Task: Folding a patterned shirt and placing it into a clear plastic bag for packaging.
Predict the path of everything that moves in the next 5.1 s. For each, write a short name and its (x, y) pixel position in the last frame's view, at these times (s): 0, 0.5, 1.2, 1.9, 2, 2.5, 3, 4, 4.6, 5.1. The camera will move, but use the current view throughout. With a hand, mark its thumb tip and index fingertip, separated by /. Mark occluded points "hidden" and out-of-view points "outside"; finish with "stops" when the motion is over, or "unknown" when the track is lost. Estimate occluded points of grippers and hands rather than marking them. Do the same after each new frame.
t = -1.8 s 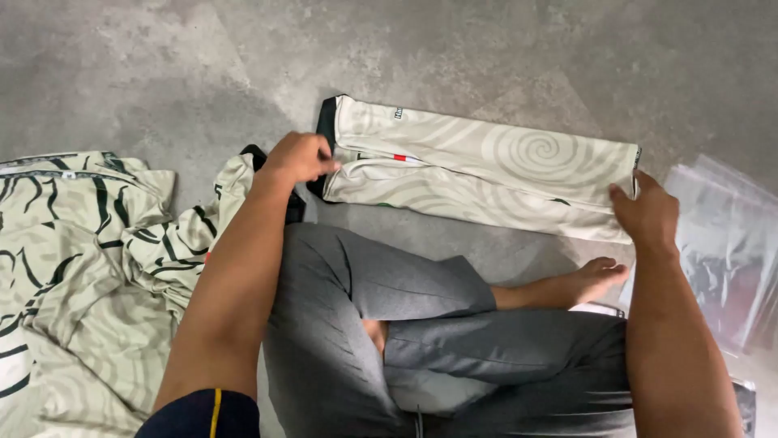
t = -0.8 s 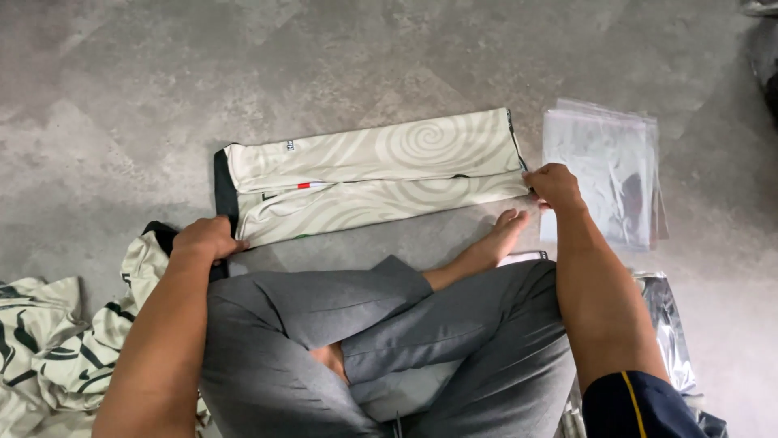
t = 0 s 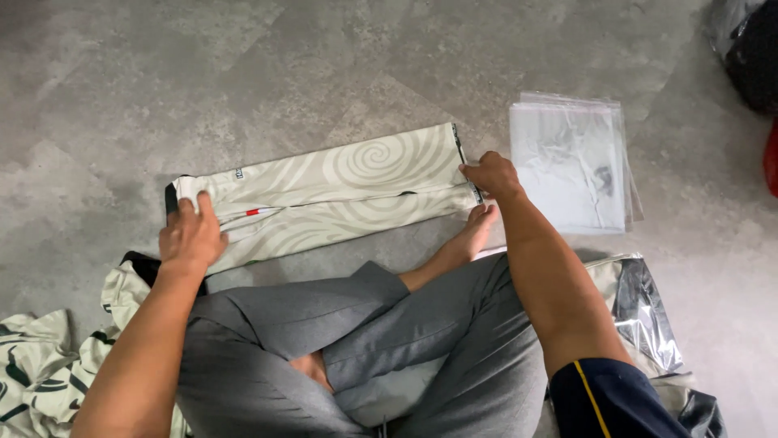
cream swirl-patterned shirt with black trim: (328, 200) (330, 196) (310, 193) (295, 206) (295, 204) (297, 212) (294, 209) (283, 215) (263, 215) (265, 214)
left hand: (223, 236)/(200, 197) (397, 176)/(412, 147) (451, 160)/(456, 162) (429, 164)/(430, 171) (421, 170)/(423, 176) (387, 181)/(401, 182) (395, 185)/(395, 178) (368, 190)/(369, 182) (318, 201)/(319, 193) (324, 204)/(324, 195)
right hand: (462, 170)/(483, 167) (461, 181)/(480, 173) (464, 183)/(469, 178) (440, 196)/(443, 191) (440, 197)/(440, 193) (426, 226)/(434, 208) (402, 245)/(414, 206) (388, 247)/(390, 208) (384, 248)/(386, 206) (377, 258)/(372, 224)

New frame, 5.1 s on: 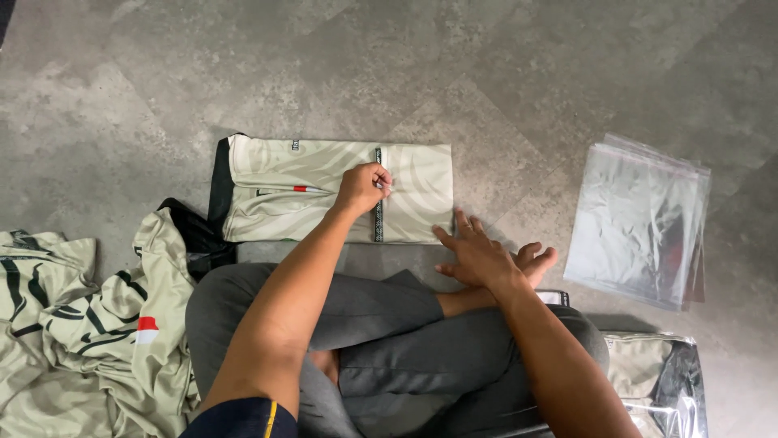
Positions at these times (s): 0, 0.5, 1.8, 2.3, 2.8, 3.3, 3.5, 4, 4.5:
cream swirl-patterned shirt with black trim: (331, 191) (372, 192) (390, 192) (375, 194) (370, 196) (359, 194) (353, 190) (354, 192) (357, 199)
left hand: (386, 195)/(389, 185) (426, 189)/(431, 182) (437, 187)/(437, 177) (418, 189)/(420, 183) (412, 192)/(413, 189) (402, 196)/(401, 191) (400, 191)/(397, 193) (396, 211)/(396, 198) (402, 218)/(400, 200)
right hand: (436, 266)/(436, 230) (446, 267)/(452, 223) (440, 268)/(437, 222) (437, 271)/(432, 221) (446, 246)/(467, 201) (442, 259)/(444, 214) (433, 265)/(436, 213) (429, 252)/(444, 205) (430, 264)/(432, 217)

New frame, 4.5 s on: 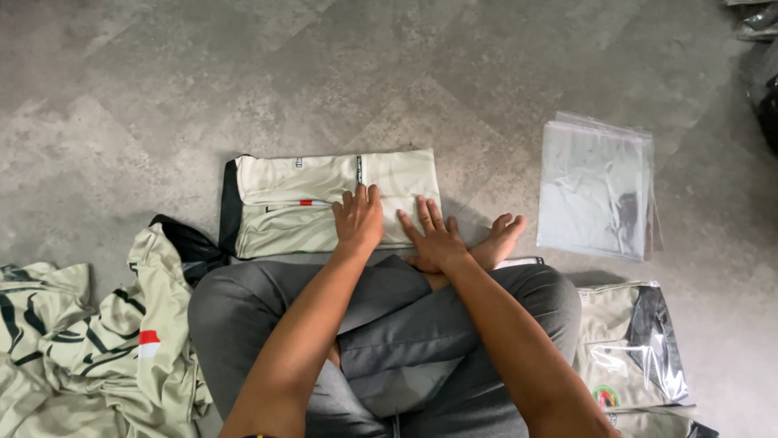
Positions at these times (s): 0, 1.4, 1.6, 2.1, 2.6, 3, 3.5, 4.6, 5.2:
cream swirl-patterned shirt with black trim: (331, 202) (335, 200) (335, 200) (328, 198) (333, 199) (331, 198) (330, 197) (388, 186) (373, 190)
left hand: (374, 216)/(371, 198) (412, 206)/(407, 167) (368, 199)/(368, 177) (363, 197)/(347, 192) (368, 198)/(356, 196) (364, 197)/(356, 200) (360, 200)/(350, 200) (433, 197)/(431, 180) (414, 237)/(416, 192)
right hand: (406, 256)/(404, 211) (405, 257)/(409, 213) (405, 255)/(406, 212) (421, 208)/(426, 184) (425, 196)/(437, 194) (426, 195)/(440, 197) (422, 204)/(438, 201) (445, 172)/(451, 166) (410, 177)/(416, 174)

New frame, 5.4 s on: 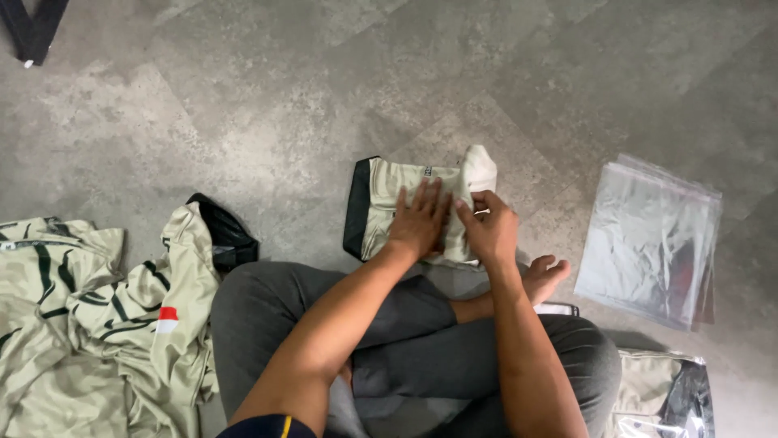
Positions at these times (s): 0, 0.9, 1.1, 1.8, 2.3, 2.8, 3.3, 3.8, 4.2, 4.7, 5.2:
cream swirl-patterned shirt with black trim: (419, 207) (446, 211) (447, 212) (454, 209) (454, 209) (448, 215) (446, 214) (446, 213) (446, 210) (442, 204) (437, 203)
left hand: (436, 249)/(445, 191) (432, 246)/(431, 212) (433, 260)/(431, 208) (421, 247)/(421, 212) (413, 247)/(415, 208) (412, 199)/(401, 205) (404, 197)/(396, 197) (408, 180)/(395, 181) (412, 182)/(393, 182) (388, 194)/(395, 176) (397, 226)/(401, 185)
right hand: (462, 200)/(469, 196) (428, 220)/(435, 206) (433, 218)/(438, 204) (420, 221)/(421, 204) (420, 222)/(418, 204) (403, 259)/(411, 225) (410, 267)/(410, 256) (405, 261)/(405, 259) (397, 259)/(406, 233) (397, 226)/(416, 200) (419, 206)/(416, 191)

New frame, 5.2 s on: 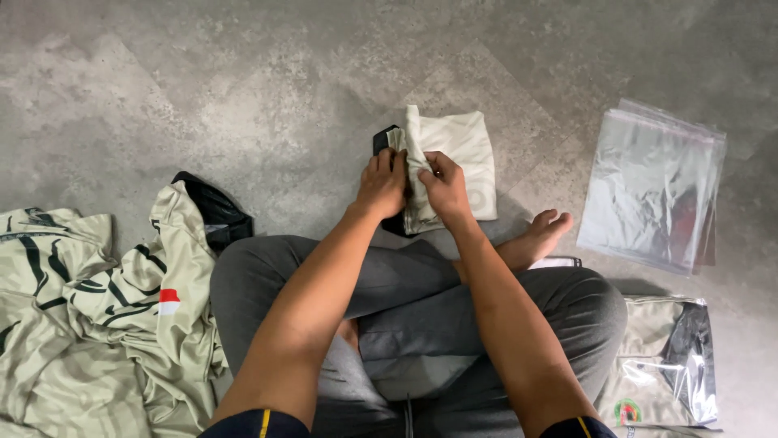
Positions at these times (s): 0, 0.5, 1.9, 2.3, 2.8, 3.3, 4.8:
cream swirl-patterned shirt with black trim: (440, 170) (389, 158) (369, 161) (367, 165) (369, 163) (380, 159) (387, 169)
left hand: (400, 196)/(401, 154) (290, 163)/(307, 144) (384, 189)/(377, 150) (401, 193)/(380, 176) (408, 193)/(395, 175) (426, 192)/(414, 175) (436, 204)/(441, 174)
right hand: (422, 174)/(417, 158) (490, 158)/(486, 142) (456, 174)/(473, 146) (481, 150)/(481, 122) (483, 138)/(479, 123) (502, 133)/(495, 118) (484, 178)/(491, 181)

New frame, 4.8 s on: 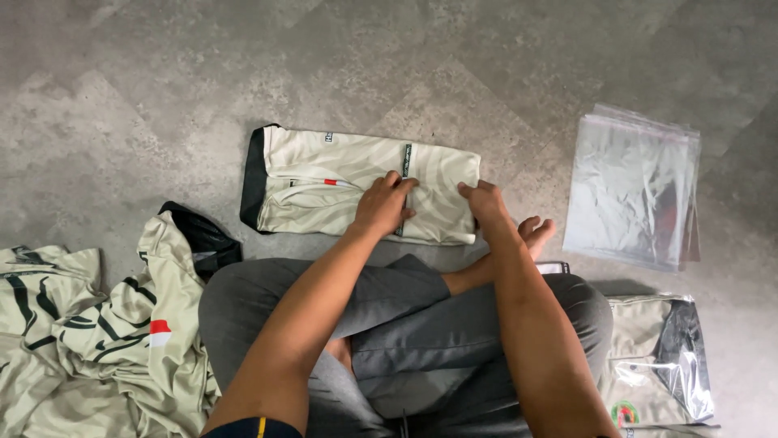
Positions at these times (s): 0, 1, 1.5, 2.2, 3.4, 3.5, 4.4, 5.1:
cream swirl-patterned shirt with black trim: (362, 183) (418, 191) (429, 193) (430, 189) (427, 190) (427, 191) (428, 173) (426, 171)
left hand: (411, 213)/(414, 184) (396, 213)/(395, 177) (423, 216)/(405, 181) (401, 231)/(381, 180) (379, 171)/(369, 173) (380, 167)/(371, 172) (366, 155)/(361, 157) (367, 154)/(358, 150)
right hand: (457, 185)/(465, 187) (435, 187)/(444, 169) (439, 182)/(444, 170) (403, 187)/(409, 171) (395, 235)/(393, 206) (398, 234)/(388, 214) (406, 232)/(400, 224) (395, 240)/(396, 227)

